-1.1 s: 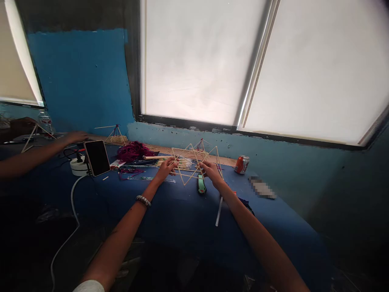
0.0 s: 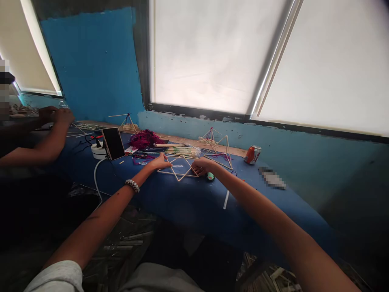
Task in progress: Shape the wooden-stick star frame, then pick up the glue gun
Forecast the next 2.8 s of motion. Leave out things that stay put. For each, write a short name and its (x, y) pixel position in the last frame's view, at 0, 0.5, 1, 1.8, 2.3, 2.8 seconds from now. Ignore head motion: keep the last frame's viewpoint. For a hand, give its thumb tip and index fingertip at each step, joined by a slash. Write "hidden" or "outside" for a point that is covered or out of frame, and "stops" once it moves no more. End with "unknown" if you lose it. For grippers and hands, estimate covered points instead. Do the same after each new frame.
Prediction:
blue hot glue gun: hidden hidden hidden (237, 181) (225, 179) (212, 177)
left hand: (172, 166)/(166, 160) (172, 167)/(167, 164) (173, 163)/(169, 162) (176, 179)/(179, 174) stops
right hand: (193, 169)/(193, 167) (193, 171)/(193, 170) (191, 165)/(194, 168) (241, 189)/(240, 183) unknown

